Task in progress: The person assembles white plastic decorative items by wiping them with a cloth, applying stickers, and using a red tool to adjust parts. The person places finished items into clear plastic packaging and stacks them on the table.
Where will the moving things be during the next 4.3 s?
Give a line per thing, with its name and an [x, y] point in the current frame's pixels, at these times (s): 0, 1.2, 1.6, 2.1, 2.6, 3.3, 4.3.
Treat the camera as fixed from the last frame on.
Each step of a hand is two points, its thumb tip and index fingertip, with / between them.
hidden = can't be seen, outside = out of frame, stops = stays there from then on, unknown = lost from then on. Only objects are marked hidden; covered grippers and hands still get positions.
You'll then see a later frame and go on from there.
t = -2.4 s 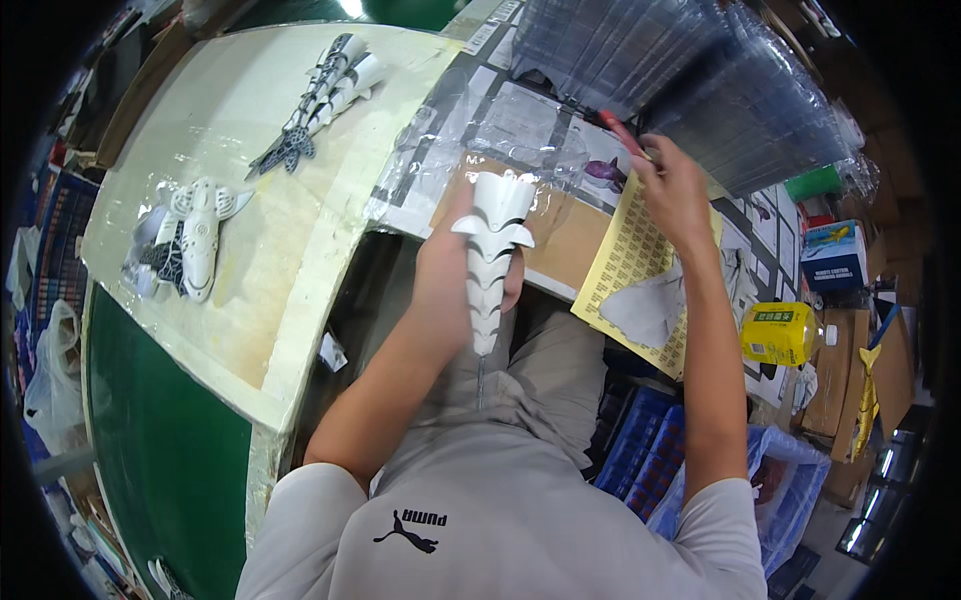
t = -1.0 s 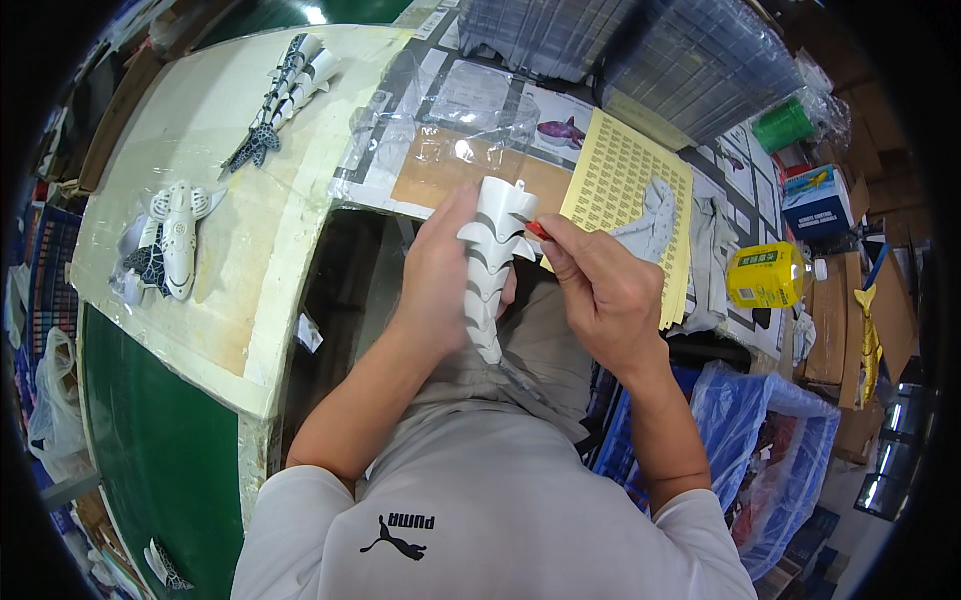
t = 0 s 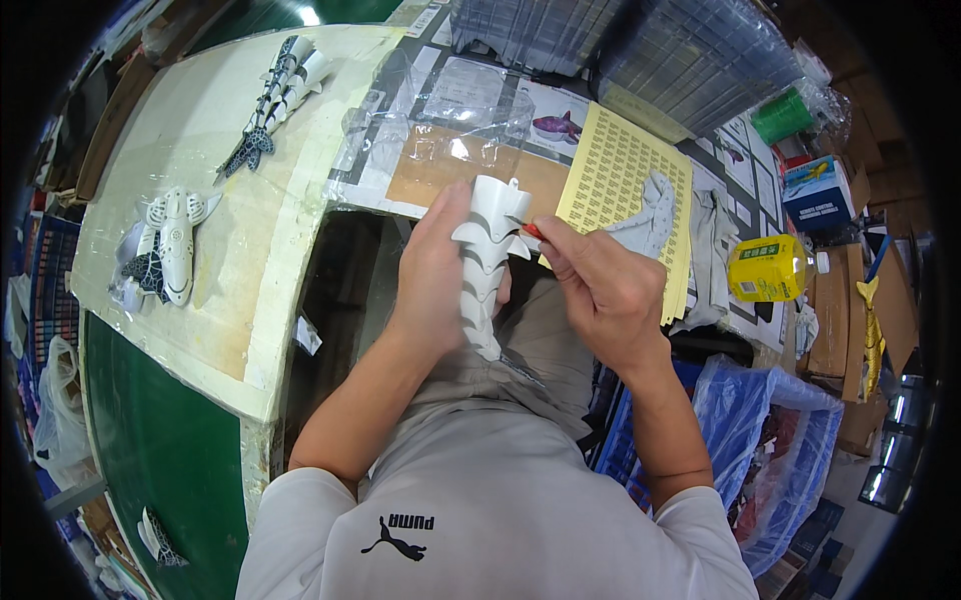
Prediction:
red utility knife: [535, 231] [530, 229] [531, 228] [532, 226] [529, 230] [603, 113] [565, 122]
left hand: [457, 189]/[495, 204] [457, 189]/[495, 206] [458, 188]/[495, 203] [456, 187]/[495, 205] [456, 189]/[495, 207] [436, 181]/[503, 205] [361, 270]/[347, 223]
right hand: [548, 252]/[542, 221] [560, 254]/[540, 218] [559, 252]/[541, 215] [563, 255]/[539, 215] [558, 254]/[540, 218] [609, 126]/[609, 113] [515, 191]/[512, 229]

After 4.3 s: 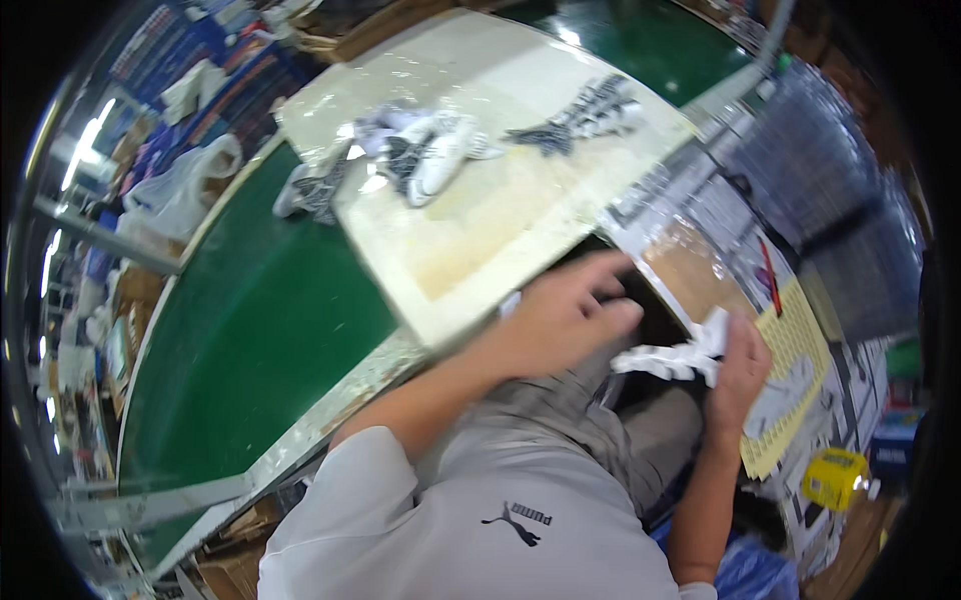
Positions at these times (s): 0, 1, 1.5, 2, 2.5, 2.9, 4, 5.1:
white segmented toy shark tail: [679, 357] [645, 359] [641, 342] [688, 403] [735, 366] [716, 388] [633, 170] hidden
small white wiping cloth: [781, 397] [781, 397] [781, 397] [781, 397] [757, 392] [762, 347] [718, 455] [786, 373]
black and white toy shark head: [311, 190] [343, 174] [352, 167] [362, 160] stops
left hand: [619, 295]/[617, 254] [365, 131]/[341, 136] [297, 179]/[292, 170] [338, 96]/[329, 86] [754, 362]/[749, 327] [734, 312]/[746, 354] [651, 137]/[632, 96] [607, 94]/[579, 36]
right hand: [732, 311]/[714, 336] [693, 327]/[687, 352] [684, 351]/[676, 344] [723, 377]/[705, 383] [799, 370]/[804, 370] [756, 369]/[768, 347] [742, 439]/[745, 425] outside

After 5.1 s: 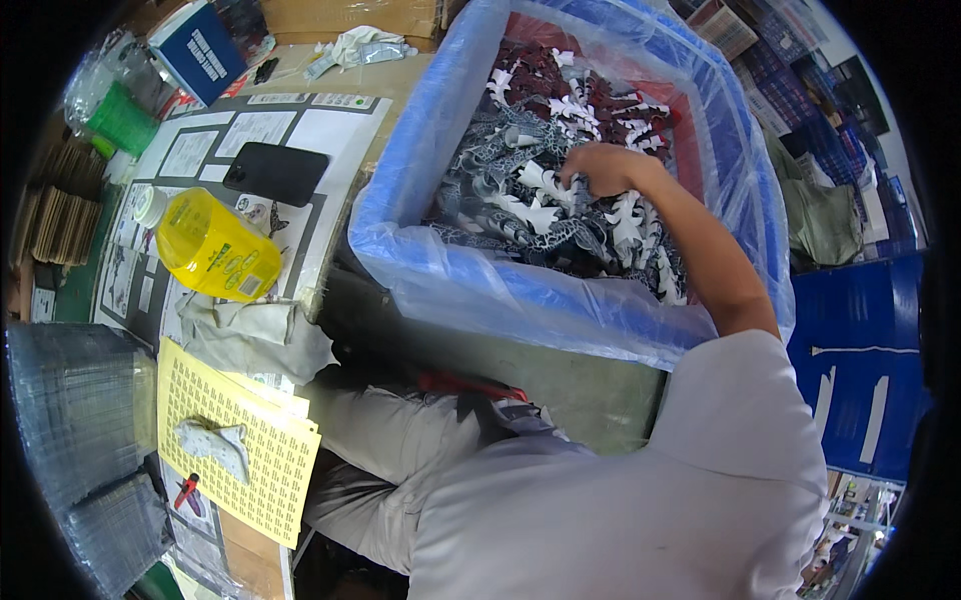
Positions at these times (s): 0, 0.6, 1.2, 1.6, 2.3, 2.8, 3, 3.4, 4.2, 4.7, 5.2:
white segmented toy shark tail: [553, 187] [335, 413] [262, 569] [264, 557] [275, 567] [271, 581] [272, 579] [265, 584] outside outside outside
small white wiping cloth: [215, 446] [215, 446] [205, 448] [214, 559] outside outside outside outside hidden hidden hidden
left hand: outside [259, 535]/[247, 414] [234, 587]/[222, 559] [226, 564]/[225, 543] [235, 569]/[225, 546] [235, 589]/[228, 561] [237, 591]/[238, 561] [235, 593]/[228, 570] outside outside outside
right hand: [595, 198]/[563, 184] [315, 428]/[235, 483] [213, 450]/[182, 437] [201, 553]/[188, 539] outside/[264, 599] outside outside outside [401, 52]/[389, 55] [363, 184]/[366, 174] [407, 180]/[416, 163]

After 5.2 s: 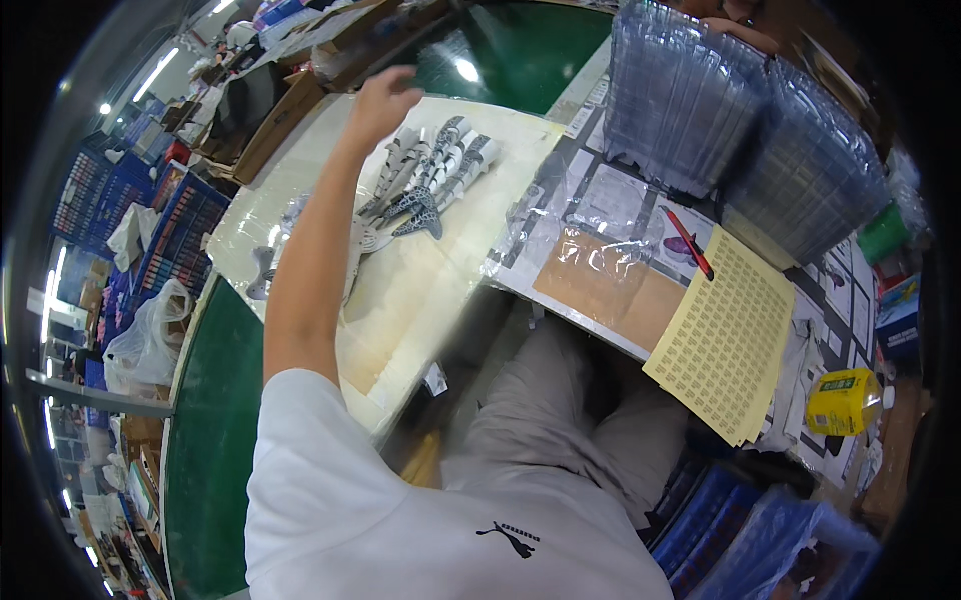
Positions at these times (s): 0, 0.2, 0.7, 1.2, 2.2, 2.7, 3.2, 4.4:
white segmented toy shark tail: hidden hidden hidden [743, 387] [681, 373] [666, 368] [669, 356] [480, 158]
small white wiping cloth: hidden hidden hidden [753, 464] [716, 359] [779, 356] [673, 448] hidden
left hand: [419, 99]/[412, 75] [531, 73]/[537, 38] [770, 381]/[802, 354] [738, 351]/[757, 384] [690, 355]/[706, 352] [695, 354]/[695, 341] [692, 380]/[704, 327] [433, 116]/[414, 127]
right hand: [786, 483]/[790, 487] [773, 525]/[779, 532] [825, 595]/[819, 591] [795, 412]/[783, 404] [742, 349]/[745, 337] [788, 358]/[776, 348] [721, 382]/[706, 386] [702, 244]/[708, 242]

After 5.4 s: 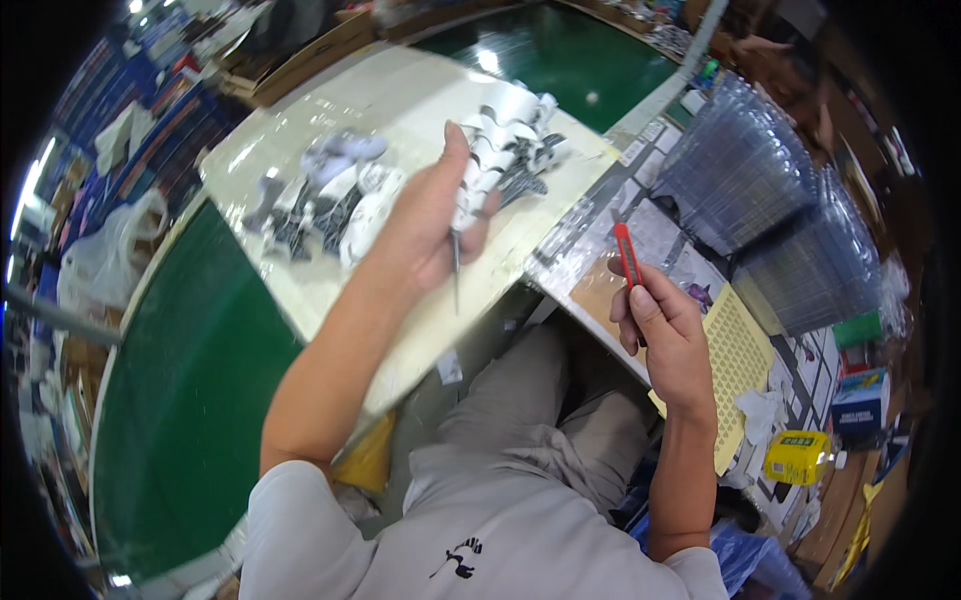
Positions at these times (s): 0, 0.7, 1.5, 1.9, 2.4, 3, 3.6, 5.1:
white segmented toy shark tail: [480, 172] [559, 298] [489, 273] [523, 314] stops
red utility knife: [629, 262] [586, 325] [540, 334] [500, 336] [491, 337] hidden hidden hidden
left hand: [458, 129]/[496, 172] [531, 289]/[556, 297] [486, 338]/[490, 299] [475, 344]/[484, 313] [470, 343]/[476, 311] [477, 343]/[472, 307] [480, 341]/[468, 302] [468, 345]/[480, 315]
right hand: [638, 283]/[611, 271] [558, 333]/[582, 308] [536, 340]/[537, 328] [514, 351]/[511, 332] [496, 351]/[497, 342] [495, 355]/[497, 349] [501, 359]/[509, 359] [508, 352]/[507, 345]

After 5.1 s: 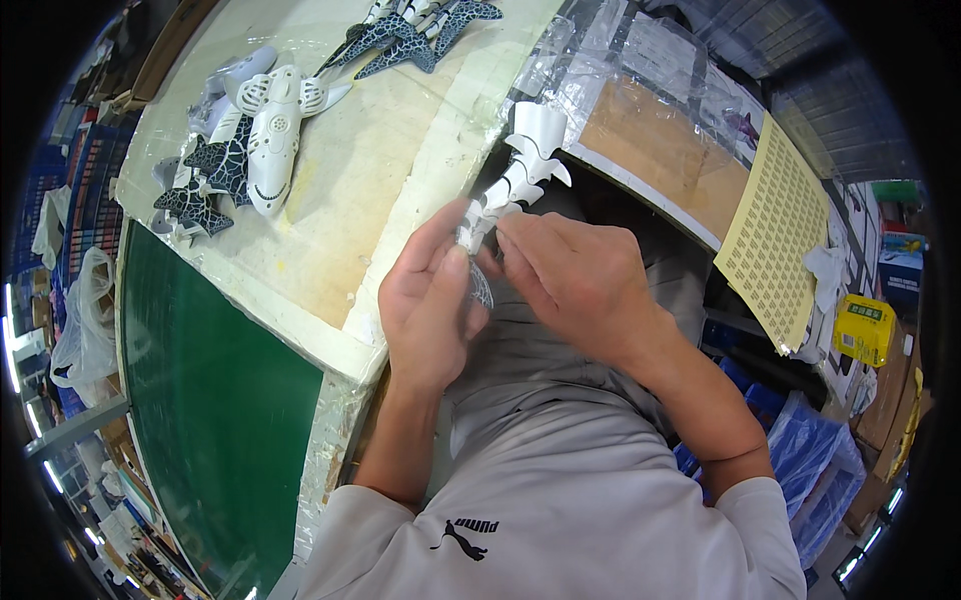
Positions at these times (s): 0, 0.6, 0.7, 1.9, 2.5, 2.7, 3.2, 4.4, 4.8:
white segmented toy shark tail: [515, 180] [516, 180] [519, 177] [516, 175] [510, 172] [509, 171] [514, 173] [522, 210] [551, 251]
red utility knife: hidden hidden hidden hidden hidden hidden hidden [587, 229] [614, 269]
left hand: [454, 252]/[460, 204] [460, 254]/[462, 206] [462, 254]/[464, 205] [464, 254]/[468, 207] [448, 248]/[462, 204] [445, 249]/[462, 204] [462, 256]/[465, 206] [542, 284]/[503, 211] [512, 207]/[484, 148]
right hand: [514, 246]/[509, 238] [507, 261]/[516, 249] [509, 265]/[515, 252] [520, 263]/[517, 243] [503, 272]/[507, 256] [503, 280]/[498, 257] [517, 277]/[499, 249] [543, 236]/[537, 199] [574, 282]/[560, 234]

